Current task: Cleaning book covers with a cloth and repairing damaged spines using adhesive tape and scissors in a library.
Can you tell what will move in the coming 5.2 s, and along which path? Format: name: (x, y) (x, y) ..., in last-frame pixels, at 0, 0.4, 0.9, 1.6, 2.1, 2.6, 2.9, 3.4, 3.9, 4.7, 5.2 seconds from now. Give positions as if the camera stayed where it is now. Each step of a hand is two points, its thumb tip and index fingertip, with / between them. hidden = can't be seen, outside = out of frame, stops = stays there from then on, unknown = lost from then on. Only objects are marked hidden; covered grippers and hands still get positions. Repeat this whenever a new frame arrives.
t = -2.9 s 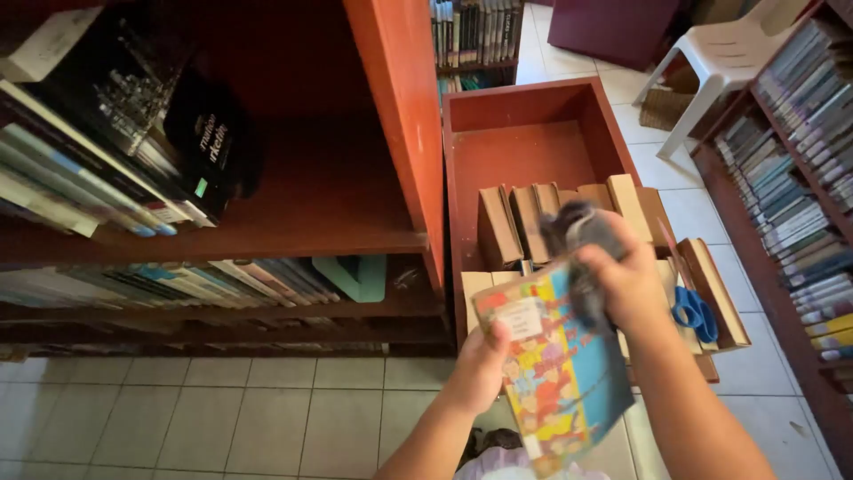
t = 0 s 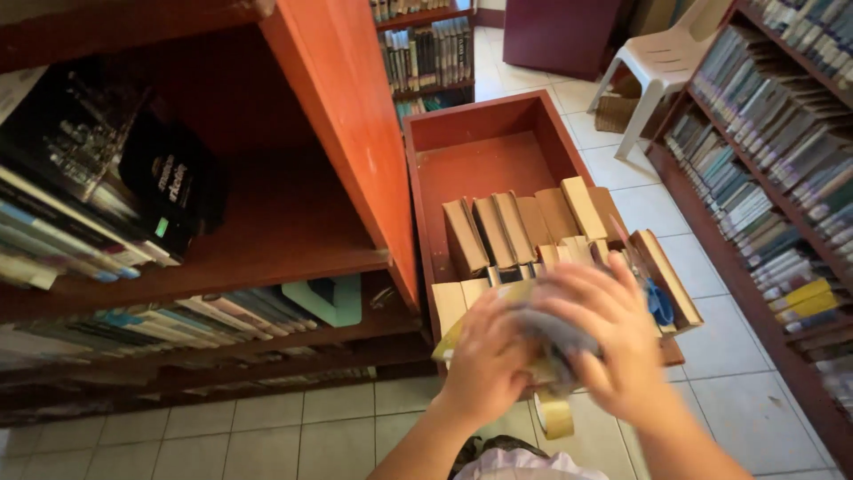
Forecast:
blue and yellow paperback book: (513, 327) (526, 329) (546, 335) (519, 334) (493, 322) (521, 323) (533, 339) (512, 353) (524, 344) (500, 316) (515, 295)
dark gray cloth: (553, 340) (565, 286) (615, 298) (626, 369) (591, 389) (606, 363) (540, 323) (544, 292) (519, 297) (579, 329) (573, 309)
left hand: (532, 354)/(548, 320) (515, 348)/(540, 325) (499, 349)/(502, 321) (448, 321)/(455, 294) (463, 309)/(419, 276) (483, 335)/(503, 299) (517, 366)/(530, 325) (493, 342)/(515, 308) (443, 324)/(497, 290) (436, 308)/(478, 278) (517, 351)/(519, 312)
right hand: (563, 367)/(566, 280) (574, 308)/(543, 278) (576, 299)/(584, 279) (647, 346)/(592, 318) (580, 389)/(576, 356) (614, 374)/(606, 324) (517, 355)/(492, 312) (545, 301)/(534, 255) (480, 337)/(459, 295) (569, 306)/(570, 297) (565, 338)/(558, 293)

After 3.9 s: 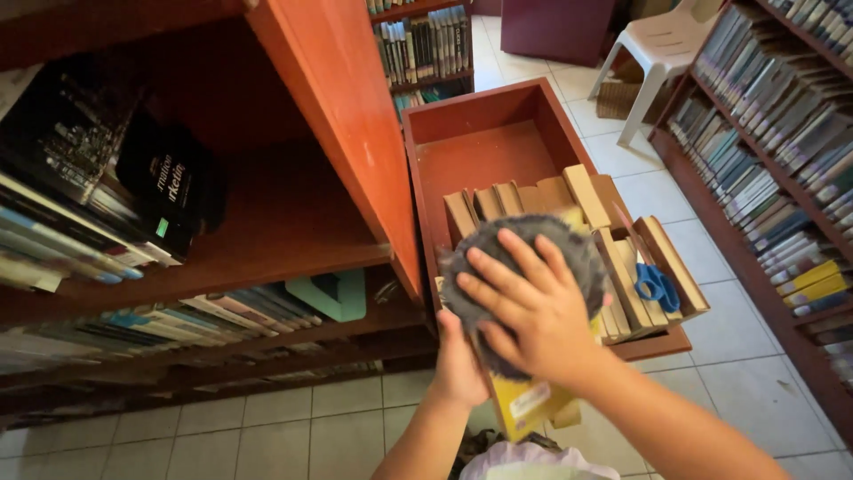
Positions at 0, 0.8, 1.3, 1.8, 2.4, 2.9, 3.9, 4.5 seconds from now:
blue and yellow paperback book: (526, 333) (502, 306) (517, 285) (536, 334) (544, 354) (534, 353) (551, 274) (594, 327)
dark gray cloth: (520, 287) (582, 317) (575, 298) (601, 290) (643, 335) (617, 301) (559, 315) (636, 287)
left hand: (444, 315)/(499, 280) (437, 299)/(478, 269) (519, 341)/(521, 302) (513, 386)/(525, 344) (497, 385)/(507, 345) (519, 374)/(530, 344) (497, 319)/(548, 301) (541, 377)/(604, 350)
right hand: (481, 327)/(459, 286) (571, 295)/(573, 285) (568, 327)/(560, 282) (600, 276)/(604, 228) (624, 314)/(605, 294) (610, 285)/(606, 268) (538, 358)/(523, 307) (624, 311)/(634, 261)

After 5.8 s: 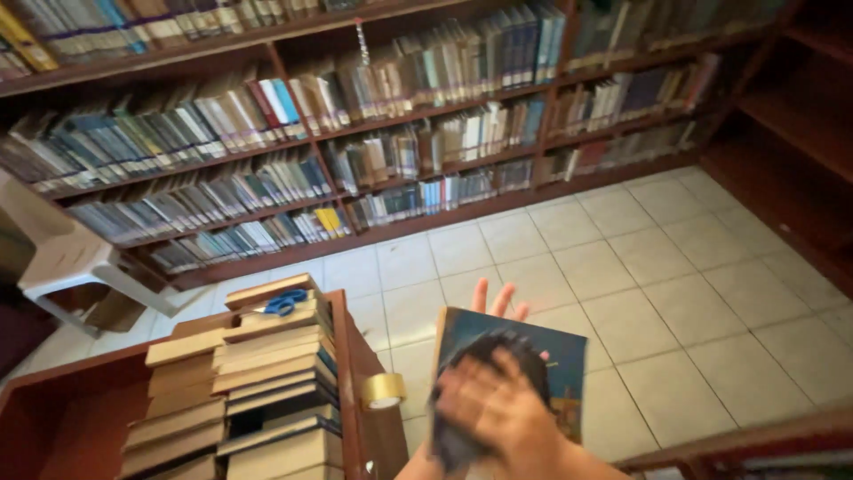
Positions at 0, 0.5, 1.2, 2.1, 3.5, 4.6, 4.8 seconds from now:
blue and yellow paperback book: (520, 373) outside outside outside (500, 479) (507, 396) (520, 453)
dark gray cloth: (485, 393) outside outside outside outside (627, 472) outside
left hand: (470, 319)/(489, 284) outside/(535, 434) (454, 454)/(470, 401) (442, 420)/(477, 382) (427, 400)/(467, 392) (461, 427)/(469, 399) (469, 448)/(481, 422)
right hand: (460, 447)/(443, 396) outside outside outside outside (629, 452)/(645, 430) outside/(816, 453)

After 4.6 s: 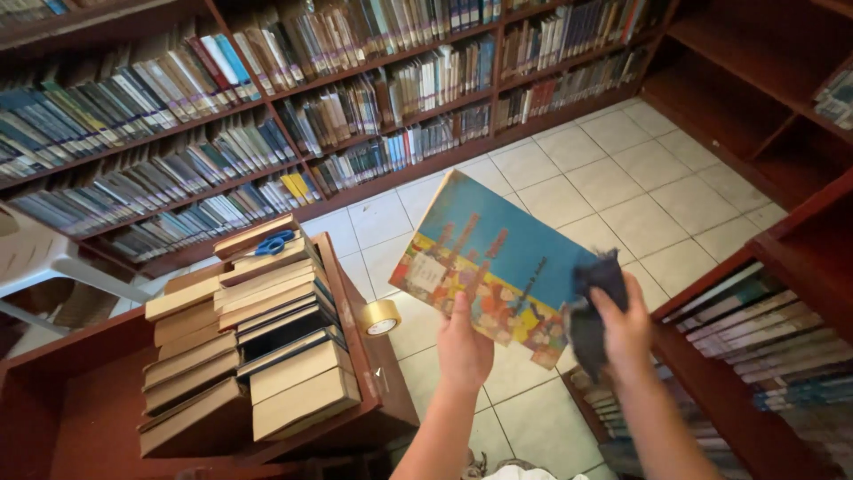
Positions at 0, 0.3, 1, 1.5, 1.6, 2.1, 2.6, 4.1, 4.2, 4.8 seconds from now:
blue and yellow paperback book: (493, 269) (510, 299) (537, 351) (543, 362) (542, 362) (545, 377) (542, 389) (516, 381) (515, 377) (511, 352)
dark gray cloth: (594, 309) (695, 288) (604, 291) (620, 298) (627, 287) (622, 316) (624, 345) (587, 342) (598, 330) (559, 300)
left hand: (459, 293)/(461, 280) (468, 300)/(475, 286) (515, 347)/(515, 347) (522, 355)/(515, 363) (527, 358)/(523, 364) (531, 368)/(533, 366) (519, 379)/(520, 379) (496, 378)/(491, 384) (493, 375)/(490, 380) (491, 340)/(495, 328)
right hand: (595, 292)/(606, 276) (718, 283)/(726, 249) (598, 274)/(606, 252) (612, 277)/(628, 255) (627, 270)/(639, 253) (617, 299)/(639, 273) (613, 323)/(622, 301) (583, 318)/(594, 294) (600, 306)/(607, 292) (539, 288)/(572, 254)

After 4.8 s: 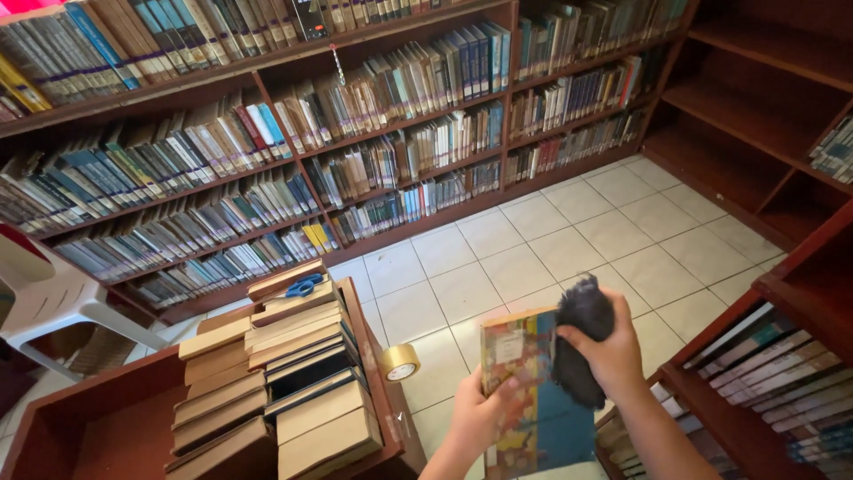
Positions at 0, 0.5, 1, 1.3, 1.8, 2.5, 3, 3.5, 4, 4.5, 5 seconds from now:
blue and yellow paperback book: (537, 391) (549, 381) (555, 397) (542, 372) (533, 353) (523, 360) (505, 341) (550, 336) (492, 337) (543, 333) (548, 365)
dark gray cloth: (581, 340) (600, 314) (610, 313) (547, 351) (535, 379) (559, 343) (540, 356) (547, 296) (559, 358) (645, 381) (628, 399)
left hand: (517, 378)/(520, 367) (536, 385)/(534, 385) (545, 399)/(541, 398) (522, 396)/(518, 394) (483, 368)/(515, 356) (483, 366)/(509, 368) (468, 357)/(494, 343) (556, 392)/(545, 378) (463, 352)/(457, 376) (496, 353)/(501, 337) (512, 340)/(487, 307)
right hand: (561, 328)/(590, 296) (608, 290)/(611, 282) (601, 294)/(614, 284) (529, 391)/(539, 330) (516, 415)/(510, 361) (547, 345)/(566, 290) (533, 349)/(553, 302) (558, 269)/(542, 272) (551, 346)/(542, 344) (622, 363)/(596, 348) (601, 391)/(617, 355)

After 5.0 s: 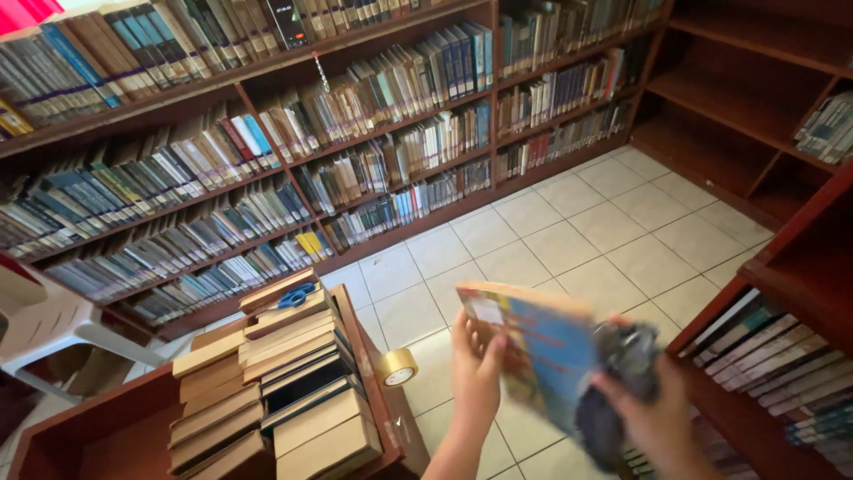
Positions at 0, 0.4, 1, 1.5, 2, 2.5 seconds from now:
blue and yellow paperback book: (536, 360) (474, 353) (477, 379) (455, 391) (397, 377) (301, 353)
dark gray cloth: (616, 389) (482, 412) (463, 403) (464, 371) (455, 396) (392, 329)
left hand: (499, 338)/(474, 306) (492, 331)/(510, 323) (490, 342)/(495, 329) (461, 347)/(435, 324) (364, 371)/(326, 358) (294, 396)/(298, 385)
right hand: (589, 383)/(603, 346) (475, 465)/(444, 394) (456, 433)/(443, 361) (462, 356)/(447, 327) (444, 402)/(448, 371) (385, 327)/(387, 313)

